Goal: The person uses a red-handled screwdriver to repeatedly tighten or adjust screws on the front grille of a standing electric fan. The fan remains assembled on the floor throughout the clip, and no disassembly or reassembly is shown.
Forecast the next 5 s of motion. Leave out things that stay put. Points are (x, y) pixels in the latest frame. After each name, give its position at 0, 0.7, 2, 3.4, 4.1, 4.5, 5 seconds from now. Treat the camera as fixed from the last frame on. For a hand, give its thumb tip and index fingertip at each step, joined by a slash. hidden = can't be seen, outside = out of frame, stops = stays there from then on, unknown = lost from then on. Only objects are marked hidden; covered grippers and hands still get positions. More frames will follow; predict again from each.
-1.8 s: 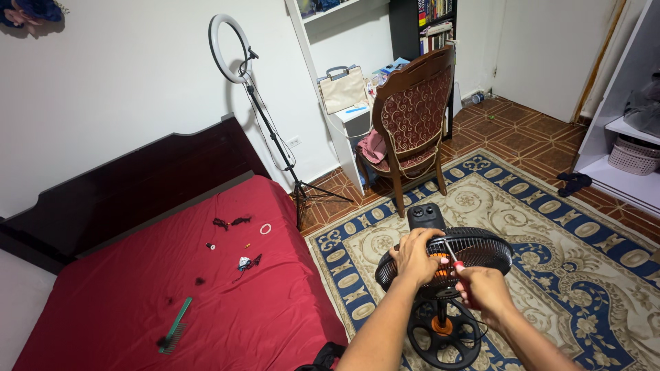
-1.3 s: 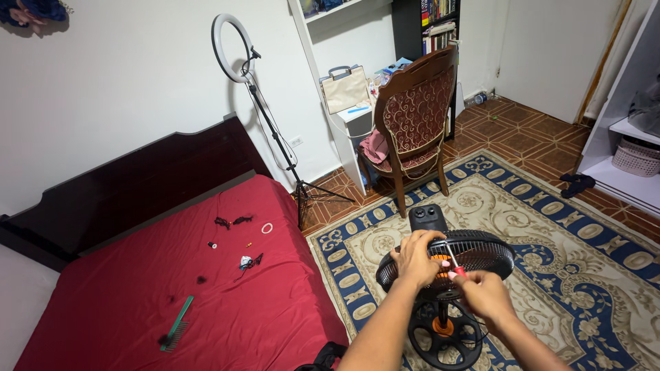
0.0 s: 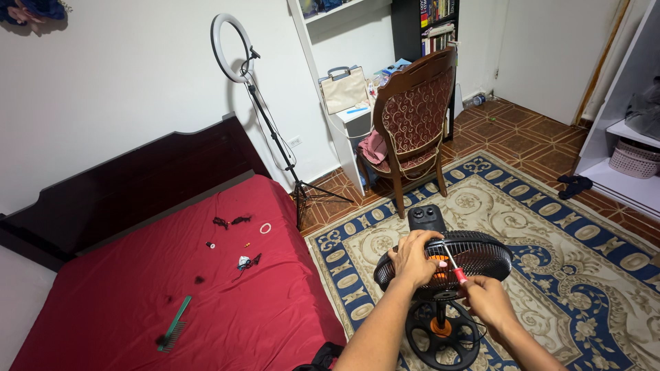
right hand: (464, 280)/(459, 285) (464, 278)/(461, 289) (466, 281)/(452, 287) (452, 280)/(455, 281) (457, 294)/(467, 274) (452, 274)/(455, 284) (459, 287)/(471, 270)

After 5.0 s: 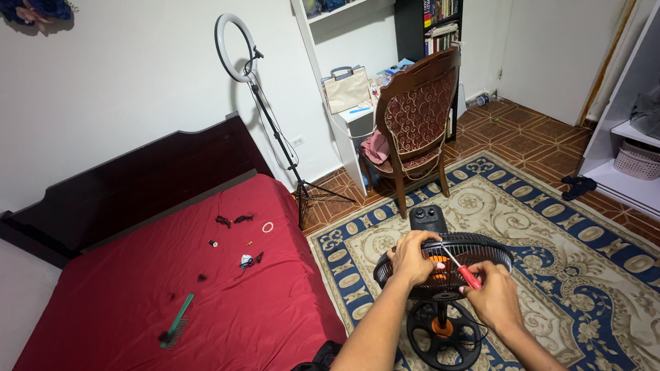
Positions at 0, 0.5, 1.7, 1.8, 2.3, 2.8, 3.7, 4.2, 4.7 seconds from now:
red-handled screwdriver: (463, 270) (458, 274) (461, 272) (463, 272) (460, 274) (464, 275) (465, 275) (481, 265) (470, 255)
left hand: (444, 269)/(438, 242) (445, 268)/(438, 243) (444, 269)/(439, 242) (444, 269)/(439, 242) (445, 268)/(440, 244) (446, 249)/(439, 245) stops
right hand: (461, 288)/(473, 271) (464, 282)/(457, 284) (458, 292)/(470, 273) (458, 288)/(470, 270) (463, 279)/(465, 284) (467, 284)/(474, 274) (463, 285)/(473, 278) (458, 266)/(464, 272) (449, 258)/(456, 255)

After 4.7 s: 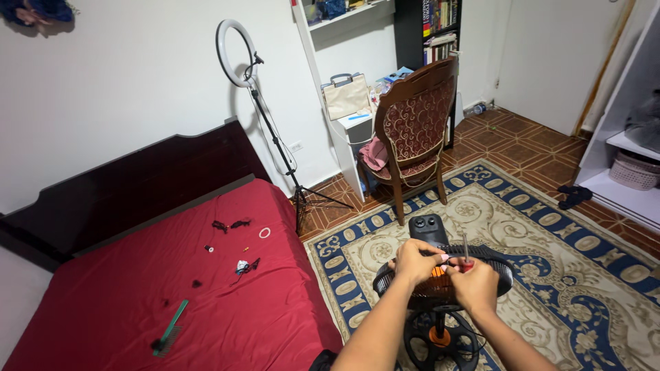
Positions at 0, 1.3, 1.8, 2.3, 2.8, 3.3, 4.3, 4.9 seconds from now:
red-handled screwdriver: (467, 263) (462, 265) (462, 267) (463, 265) (464, 271) (481, 266) (479, 280) (533, 282)
left hand: (446, 258)/(441, 254) (444, 247)/(441, 254) (443, 257)/(441, 256) (444, 255)/(438, 256) (443, 249)/(440, 253) (428, 249)/(432, 246) (442, 270)/(448, 267) (427, 245)/(445, 258)
right hand: (446, 265)/(454, 263) (448, 260)/(456, 271) (447, 264)/(453, 268) (445, 266)/(452, 269) (444, 269)/(449, 273) (456, 266)/(453, 269) (452, 283)/(459, 287) (507, 277)/(510, 272)

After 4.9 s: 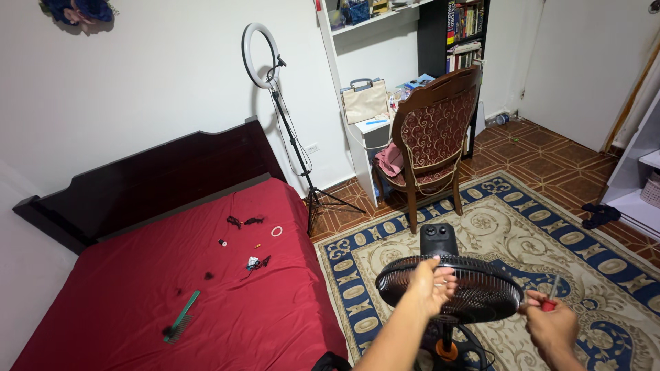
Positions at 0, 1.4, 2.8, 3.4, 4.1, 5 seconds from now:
red-handled screwdriver: (550, 302) (524, 290) (479, 274) (468, 268) (526, 285) (511, 276)
left hand: (439, 256)/(457, 269) (416, 264)/(403, 255) (402, 269)/(381, 282) (445, 295)/(429, 254) (442, 290)/(422, 256) (426, 290)/(409, 257)
right hand: (521, 294)/(525, 290) (492, 302)/(510, 286) (463, 286)/(470, 259) (457, 284)/(461, 259) (497, 307)/(521, 263) (487, 298)/(498, 258)

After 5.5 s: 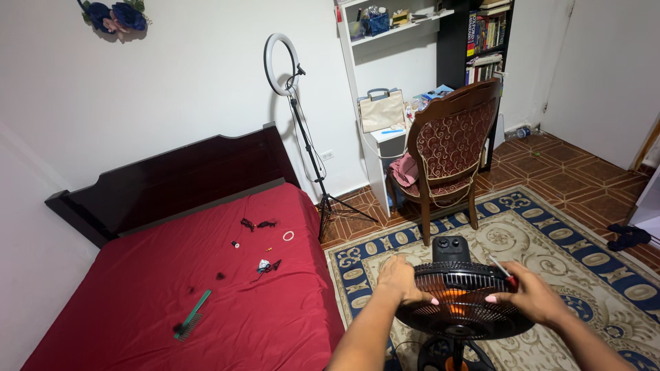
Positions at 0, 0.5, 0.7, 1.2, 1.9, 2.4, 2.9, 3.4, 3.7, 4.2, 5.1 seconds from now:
red-handled screwdriver: (510, 278) (488, 278) (499, 283) (518, 289) (507, 287) (493, 298) (488, 302) stops
black standing electric fan: (460, 300) (461, 303) (461, 305) (463, 303) (466, 303) (473, 300) stops
left hand: (437, 307)/(403, 276) (453, 302)/(432, 263) (455, 306)/(430, 268) (455, 302)/(427, 264) (456, 304)/(428, 260) (461, 297)/(434, 268) (466, 297)/(438, 268) stops
right hand: (486, 298)/(493, 265) (476, 298)/(479, 264) (478, 303)/(484, 261) (501, 303)/(504, 272) (490, 304)/(493, 272) (493, 318)/(500, 290) (487, 316)/(497, 300) (484, 315)/(494, 299) stops

